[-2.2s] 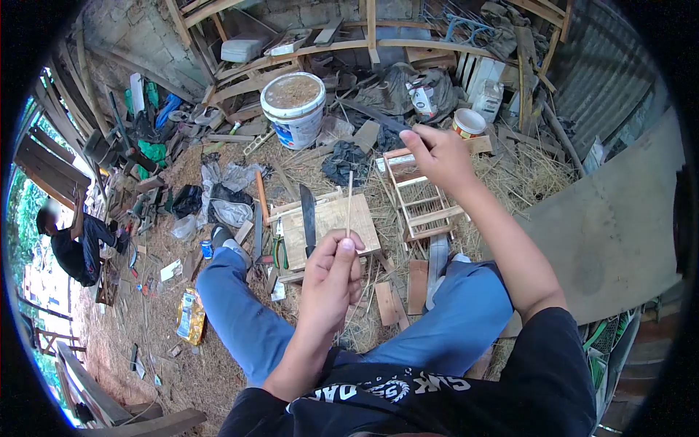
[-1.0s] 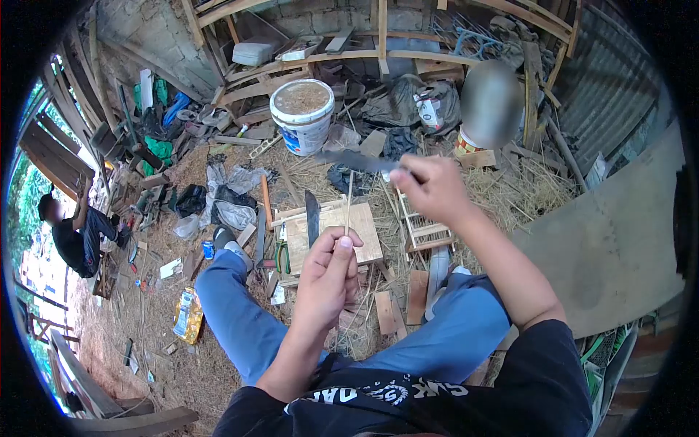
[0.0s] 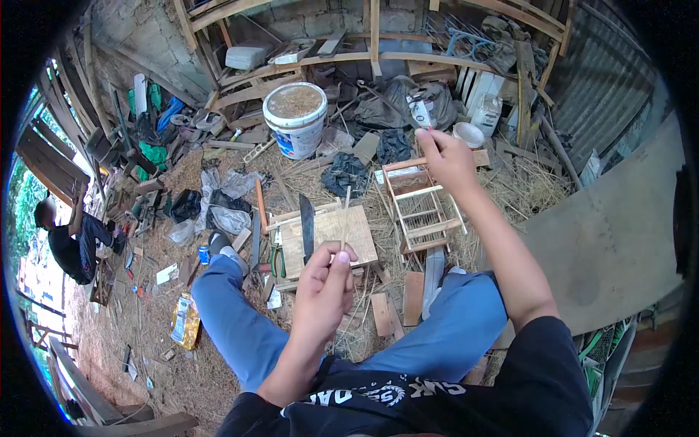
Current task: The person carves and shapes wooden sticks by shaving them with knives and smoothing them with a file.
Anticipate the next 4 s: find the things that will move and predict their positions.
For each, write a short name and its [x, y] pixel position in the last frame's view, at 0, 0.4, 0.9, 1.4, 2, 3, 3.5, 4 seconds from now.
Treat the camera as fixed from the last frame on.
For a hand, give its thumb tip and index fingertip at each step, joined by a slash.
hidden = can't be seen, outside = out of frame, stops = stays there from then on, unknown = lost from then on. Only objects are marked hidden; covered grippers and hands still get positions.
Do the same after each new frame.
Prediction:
steel knife with black handle: [400, 114] [335, 227] [383, 142] [337, 227] [332, 229] [329, 231] [396, 117] [337, 226]
thin wooden stick: [344, 232] [341, 209] [347, 222] [345, 208] [339, 210] [332, 209] [355, 230] [340, 206]
left hand: [346, 249]/[354, 254] [342, 237]/[351, 242] [346, 235]/[357, 245] [343, 232]/[355, 241] [335, 233]/[346, 243] [333, 234]/[340, 239] [355, 246]/[362, 249] [339, 236]/[348, 238]
right hand: [412, 133]/[419, 147] [356, 233]/[379, 216] [402, 148]/[411, 164] [356, 228]/[380, 213] [355, 233]/[372, 220] [357, 226]/[378, 213] [410, 135]/[419, 153] [356, 235]/[377, 216]

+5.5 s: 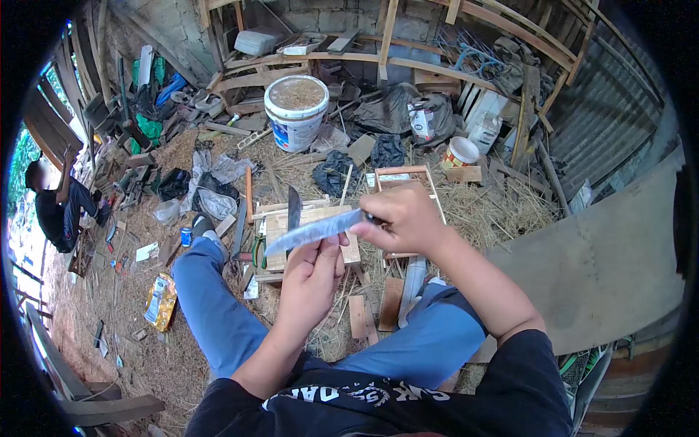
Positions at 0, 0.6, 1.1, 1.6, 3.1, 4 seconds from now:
steel knife with black handle: [333, 225] [338, 208] [336, 206] [377, 141] [326, 226] [339, 206]
thin wooden stick: [341, 208] [328, 221] [333, 222] [335, 225] [335, 209] [330, 218]
left hand: [333, 239]/[345, 245] [324, 233]/[338, 245] [327, 236]/[342, 243] [327, 242]/[341, 249] [330, 234]/[340, 245] [328, 231]/[339, 232]
right hand: [352, 230]/[374, 218] [353, 216]/[382, 204] [351, 212]/[374, 207] [389, 157]/[405, 169] [345, 232]/[370, 221] [351, 219]/[377, 209]

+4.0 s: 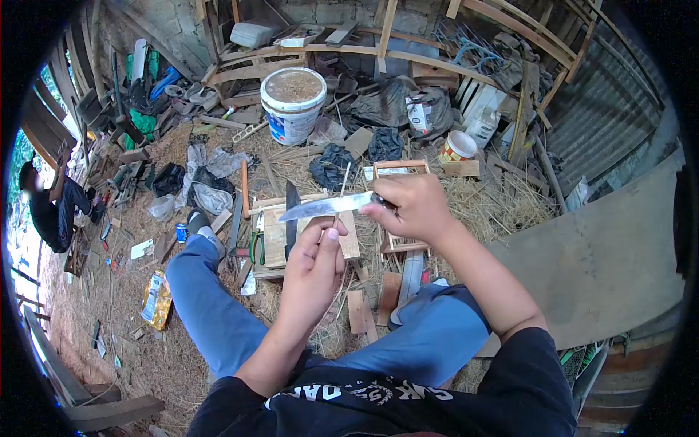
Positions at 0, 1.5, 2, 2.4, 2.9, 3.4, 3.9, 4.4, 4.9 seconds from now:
steel knife with black handle: [344, 203] [349, 223] [368, 195] [389, 178] [350, 233] [354, 211] [346, 229] [356, 199] [345, 226]
thin wooden stick: [336, 216] [360, 207] [364, 213] [362, 227] [357, 219] [356, 226] [357, 214] [343, 219] [353, 212]
left hand: [335, 230]/[345, 231] [350, 233]/[360, 241] [357, 224]/[369, 234] [354, 240]/[369, 250] [348, 243]/[357, 250] [348, 238]/[362, 247] [349, 238]/[360, 245] [341, 231]/[351, 242] [347, 238]/[355, 247]
right hand: [358, 217]/[383, 206] [368, 232]/[391, 219] [386, 205]/[412, 201] [408, 184]/[422, 197] [370, 242]/[397, 229] [374, 224]/[399, 220] [367, 239]/[394, 226] [377, 207]/[400, 207] [365, 239]/[389, 225]

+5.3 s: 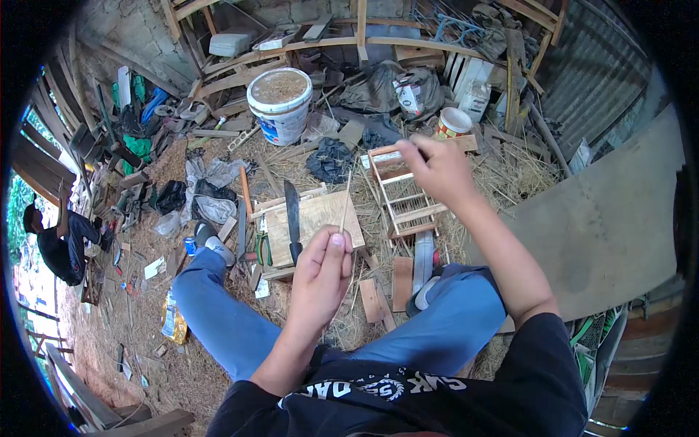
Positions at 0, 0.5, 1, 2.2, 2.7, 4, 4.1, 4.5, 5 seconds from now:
steel knife with black handle: [384, 126] [335, 220] [344, 206] [397, 117] [337, 218] [346, 208] [342, 221] [398, 117] [346, 225]
thin wooden stick: [343, 219] [338, 205] [341, 219] [352, 228] [341, 206] [348, 223] [350, 204] [353, 228] [352, 209]
left hand: [339, 232]/[351, 245] [335, 227]/[347, 236] [343, 227]/[352, 231] [348, 242]/[356, 246] [336, 230]/[347, 233] [349, 233]/[357, 237] [348, 234]/[354, 237] [354, 246]/[360, 249] [351, 242]/[359, 239]
right hand: [394, 143]/[414, 163] [354, 227]/[383, 212] [360, 213]/[389, 205] [401, 148]/[425, 161] [353, 228]/[381, 212] [362, 217]/[395, 209] [356, 232]/[386, 213] [409, 141]/[422, 153] [362, 234]/[386, 211]

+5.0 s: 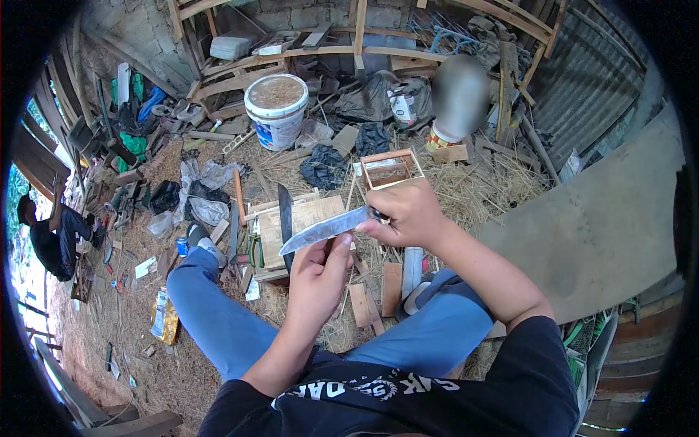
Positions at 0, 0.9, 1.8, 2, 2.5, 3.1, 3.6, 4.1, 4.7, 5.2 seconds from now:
steel knife with black handle: [341, 223] [368, 154] [338, 222] [374, 137] [336, 226] [342, 199] [376, 131] [389, 138] [338, 214] [333, 226]
thin wooden stick: [347, 208] [348, 224] [347, 209] [351, 228] [346, 207] [340, 217] [343, 220] [352, 223] [339, 223] [339, 210]
left hand: [346, 239]/[353, 237] [350, 237]/[358, 242] [343, 235]/[353, 243] [346, 241]/[357, 248] [345, 240]/[351, 239] [341, 231]/[344, 230] [347, 238]/[344, 239] [351, 234]/[356, 236] [335, 233]/[349, 233] [330, 242]/[341, 247]
right hand: [356, 231]/[379, 211] [380, 171]/[401, 180] [355, 229]/[380, 216] [387, 157]/[409, 167] [354, 235]/[380, 216] [360, 202]/[386, 192] [381, 160]/[376, 188] [365, 195]/[361, 194] [357, 223]/[369, 213] [351, 230]/[364, 212]

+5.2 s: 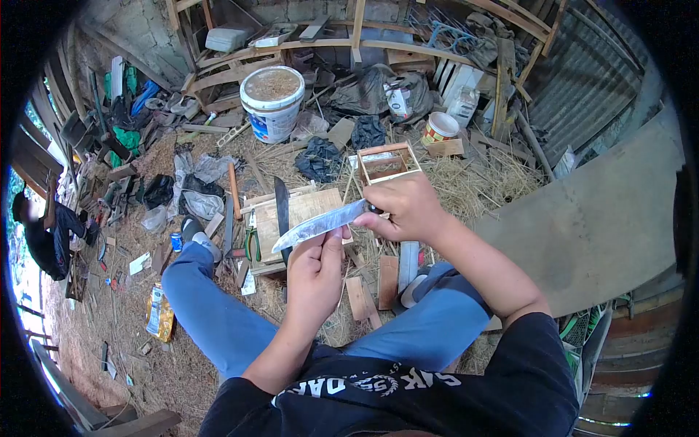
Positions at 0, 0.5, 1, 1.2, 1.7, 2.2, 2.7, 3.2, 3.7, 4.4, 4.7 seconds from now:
steel knife with black handle: [337, 217] [350, 194] [362, 155] [385, 140] [394, 125] [351, 191] [359, 206] [312, 207] [296, 212] [298, 219] [301, 219]
thin wooden stick: [344, 201] [341, 211] [351, 213] [355, 217] [343, 213] [293, 202] [303, 206] [288, 215] [291, 214] [303, 210] [306, 210]
left hand: [335, 233]/[346, 238] [340, 226]/[356, 234] [345, 233]/[360, 244] [349, 232]/[366, 242] [340, 226]/[354, 225] [281, 196]/[285, 194] [268, 187]/[269, 185] [283, 208]/[280, 206] [286, 210]/[284, 209] [291, 210]/[288, 211] [292, 209]/[290, 211]
right hand: [356, 221]/[369, 203] [370, 196]/[385, 189] [373, 192]/[393, 184] [404, 152]/[412, 166] [406, 145]/[402, 168] [341, 239]/[343, 240] [348, 237]/[349, 237] [320, 228]/[320, 236] [300, 229]/[306, 240] [300, 236]/[309, 240] [302, 237]/[311, 238]

